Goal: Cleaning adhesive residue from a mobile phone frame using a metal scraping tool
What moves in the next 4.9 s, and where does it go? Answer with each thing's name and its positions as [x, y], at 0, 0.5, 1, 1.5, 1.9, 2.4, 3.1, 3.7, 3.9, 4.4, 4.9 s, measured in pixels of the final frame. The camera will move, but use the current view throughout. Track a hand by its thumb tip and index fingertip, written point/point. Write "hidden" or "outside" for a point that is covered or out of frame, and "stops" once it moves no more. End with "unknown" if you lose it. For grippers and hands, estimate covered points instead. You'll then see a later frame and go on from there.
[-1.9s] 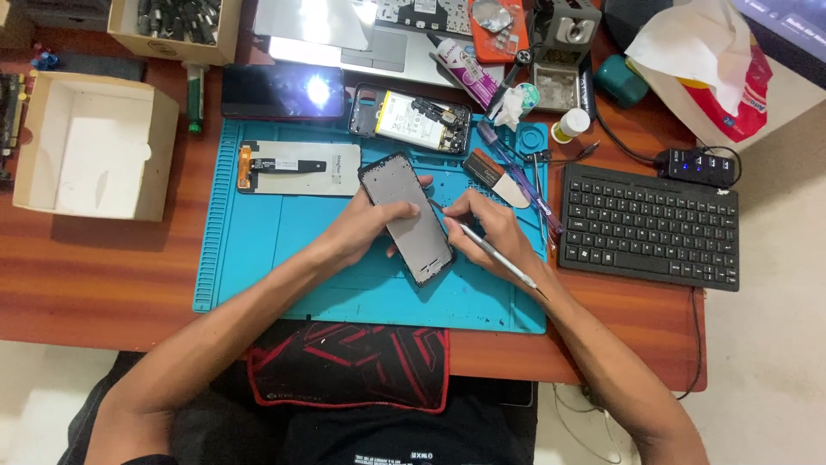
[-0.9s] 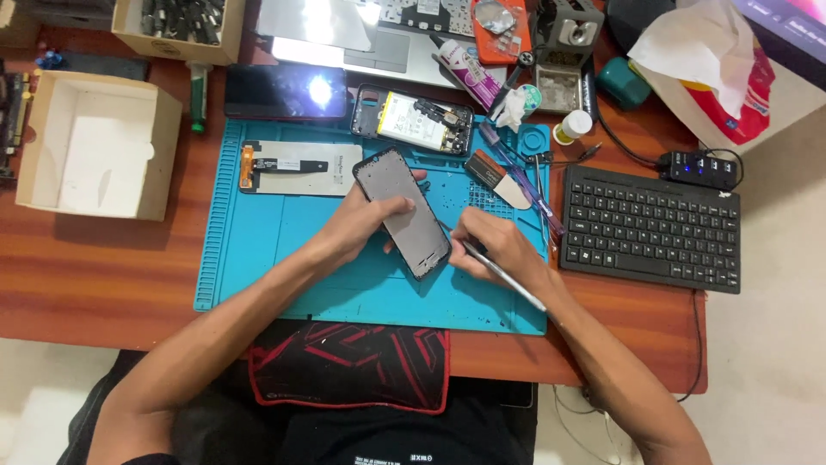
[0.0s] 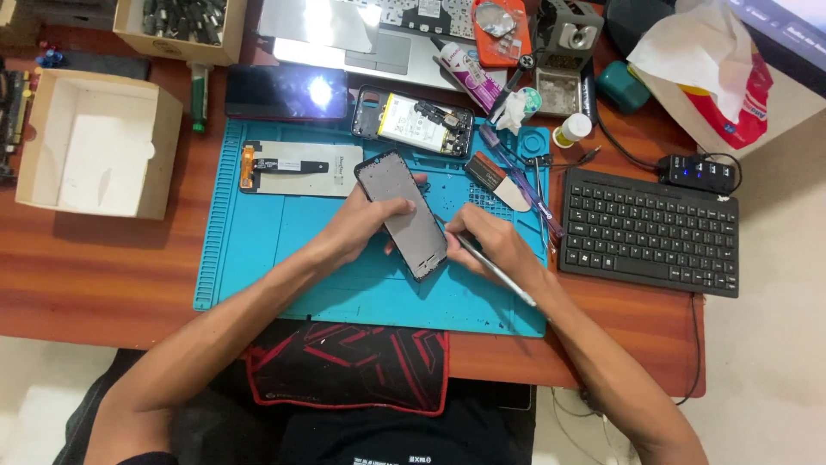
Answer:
gray phone frame with black rim: [403, 214] [401, 215] [400, 216] [401, 216] [400, 215] [400, 215] [400, 214] [388, 198] stops
left hand: [416, 199]/[411, 187] [418, 197]/[408, 181] [416, 196]/[405, 185] [415, 198]/[407, 189] [416, 197]/[406, 186] [417, 199]/[410, 190] [418, 194]/[403, 184] [401, 181]/[395, 175] [400, 180]/[393, 176] [403, 182]/[393, 173] [401, 178]/[397, 170]

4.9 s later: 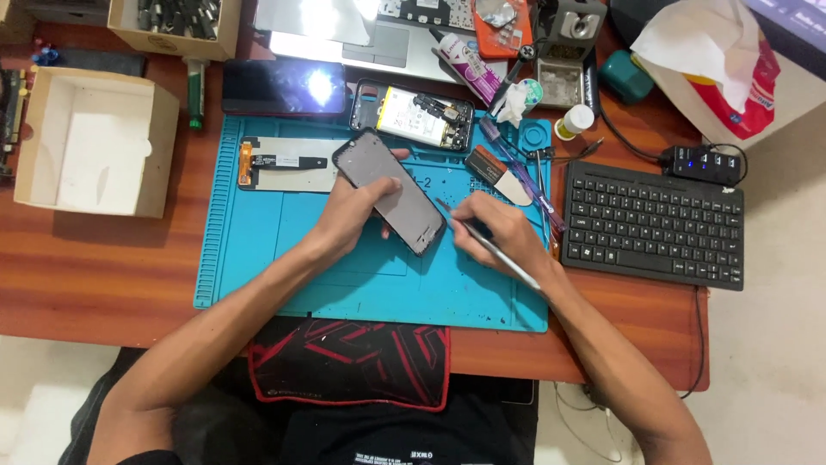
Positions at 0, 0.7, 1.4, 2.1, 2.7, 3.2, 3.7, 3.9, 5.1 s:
silver metal scraping tool: [493, 249] [498, 271] [487, 257] [483, 241] [501, 259] [501, 259] [502, 260] [501, 260] [491, 255]
left hand: [403, 174]/[398, 167] [390, 166]/[395, 155] [393, 174]/[399, 147] [399, 177]/[398, 163] [401, 179]/[401, 169] [401, 177]/[395, 170] [400, 178]/[394, 171] [400, 179]/[393, 170] [407, 181]/[403, 176]
right hand: [450, 220]/[456, 221] [459, 243]/[467, 244] [453, 229]/[459, 230] [446, 212]/[449, 215] [454, 231]/[459, 232] [456, 234]/[462, 233] [458, 233]/[462, 233] [457, 234]/[462, 235] [446, 225]/[453, 227]

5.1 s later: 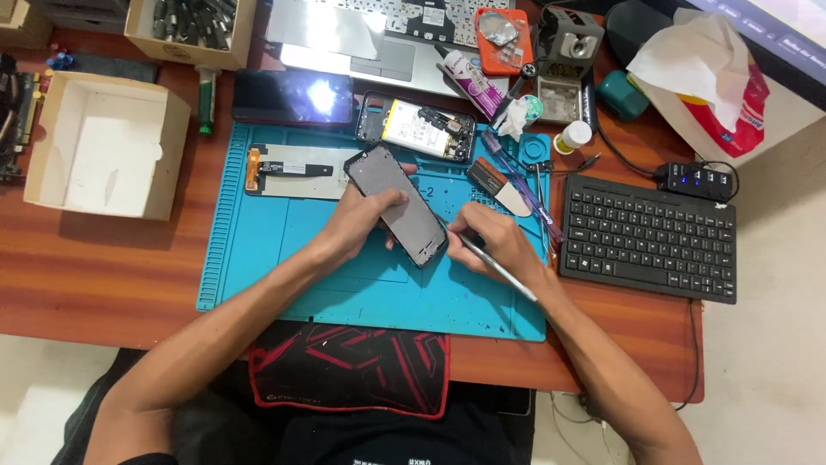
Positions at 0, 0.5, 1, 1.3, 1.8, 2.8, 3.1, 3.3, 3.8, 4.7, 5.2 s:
gray phone frame with black rim: [396, 205] [386, 186] [420, 224] [417, 248] [418, 246] [418, 262] [414, 250] [406, 236] [397, 214] [390, 209] [391, 207]
silver metal scraping tool: [490, 262] [497, 253] [526, 233] [517, 228] [513, 244] [504, 247] [511, 242] [497, 255] [480, 271] [478, 271] [471, 269]
left hand: [409, 189]/[404, 184] [394, 178]/[396, 150] [453, 245]/[427, 185] [430, 199]/[474, 252] [433, 213]/[452, 189] [442, 242]/[457, 211] [431, 231]/[454, 191] [422, 206]/[422, 179] [397, 195]/[377, 147] [391, 187]/[369, 141] [392, 190]/[374, 141]
right hand: [446, 232]/[453, 234] [457, 218]/[459, 219] [471, 203]/[501, 209] [466, 214]/[499, 218] [486, 197]/[479, 213] [458, 217]/[461, 213] [475, 198]/[461, 217] [460, 219]/[454, 232] [451, 237]/[446, 231] [443, 241]/[441, 235] [439, 242]/[439, 234]

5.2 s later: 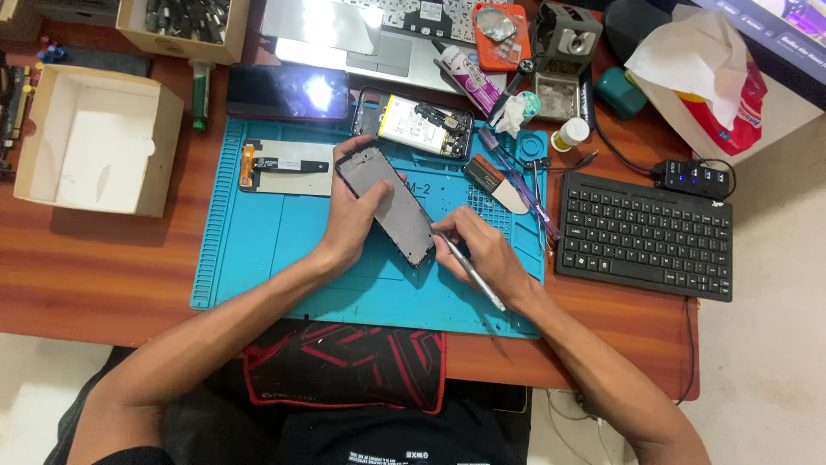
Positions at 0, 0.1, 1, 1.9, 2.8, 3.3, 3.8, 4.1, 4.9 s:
gray phone frame with black rim: [387, 203] [387, 204] [414, 229] [399, 219] [387, 210] [387, 210] [401, 232] [414, 250] [403, 252]
silver metal scraping tool: [467, 266] [466, 265] [469, 262] [467, 255] [477, 265] [480, 273] [473, 266] [474, 261] [502, 252]
left hand: [388, 186]/[369, 136] [388, 187]/[368, 138] [422, 210]/[414, 159] [403, 197]/[389, 152] [392, 185]/[376, 141] [390, 186]/[374, 141] [410, 204]/[406, 161] [427, 220]/[424, 206] [435, 223]/[429, 204]
right hand: [435, 238]/[435, 230] [434, 238]/[433, 232] [435, 225]/[436, 224] [433, 231]/[438, 222] [442, 234]/[446, 235] [441, 242]/[445, 241] [437, 238]/[444, 239] [442, 225]/[444, 227] [465, 214]/[468, 213]

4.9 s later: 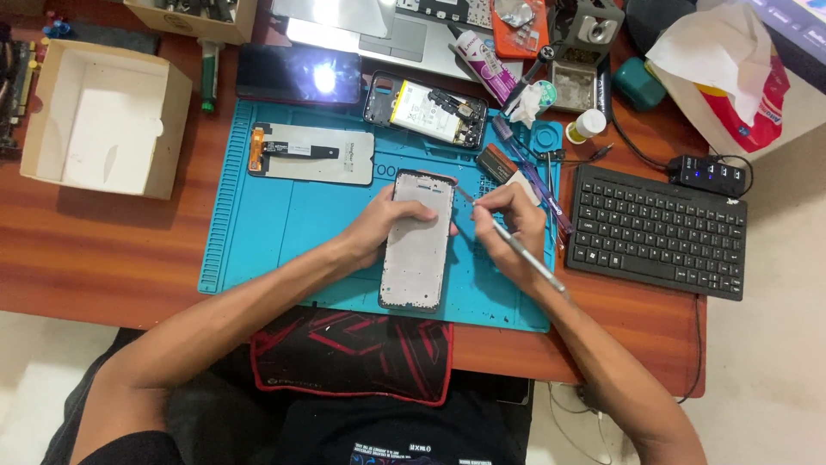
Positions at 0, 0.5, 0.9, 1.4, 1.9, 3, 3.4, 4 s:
gray phone frame with black rim: [417, 242] [406, 242] [407, 247] [406, 246] [401, 236] [405, 238] [395, 239] [394, 239]
silver metal scraping tool: [516, 245] [529, 237] [521, 232] [528, 233] [500, 253] [495, 252] [501, 252] [506, 254]
left hand: [452, 214]/[444, 194] [428, 221]/[420, 198] [426, 228]/[423, 202] [441, 228]/[440, 204] [431, 200]/[423, 191] [447, 199]/[433, 190] [440, 210]/[431, 197] [424, 210]/[419, 199]
right hand: [480, 205]/[483, 204] [485, 200]/[479, 190] [474, 201]/[459, 207] [500, 193]/[493, 180] [463, 214]/[466, 211] stops

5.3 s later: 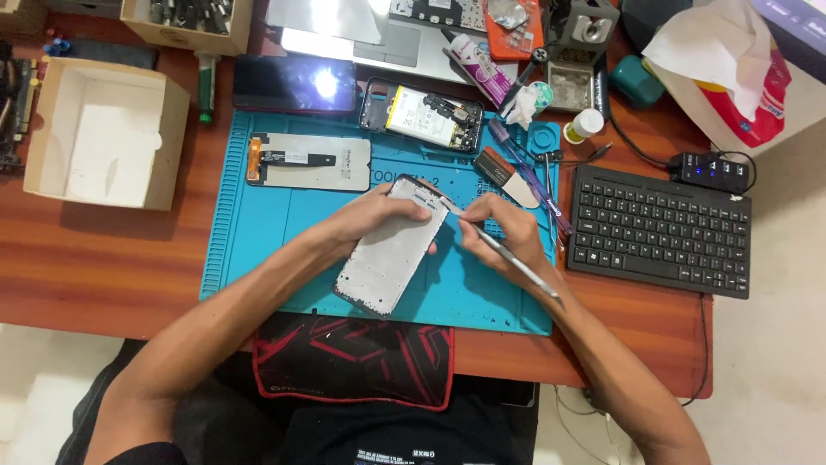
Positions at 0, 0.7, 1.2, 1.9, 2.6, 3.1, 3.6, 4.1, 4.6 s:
left hand: [427, 225]/[429, 211] [440, 225]/[430, 207] [445, 220]/[427, 202] [445, 219]/[426, 200] [433, 223]/[419, 203] [427, 224]/[418, 204] [440, 228]/[427, 208] [437, 223]/[433, 211] [445, 220]/[437, 208]

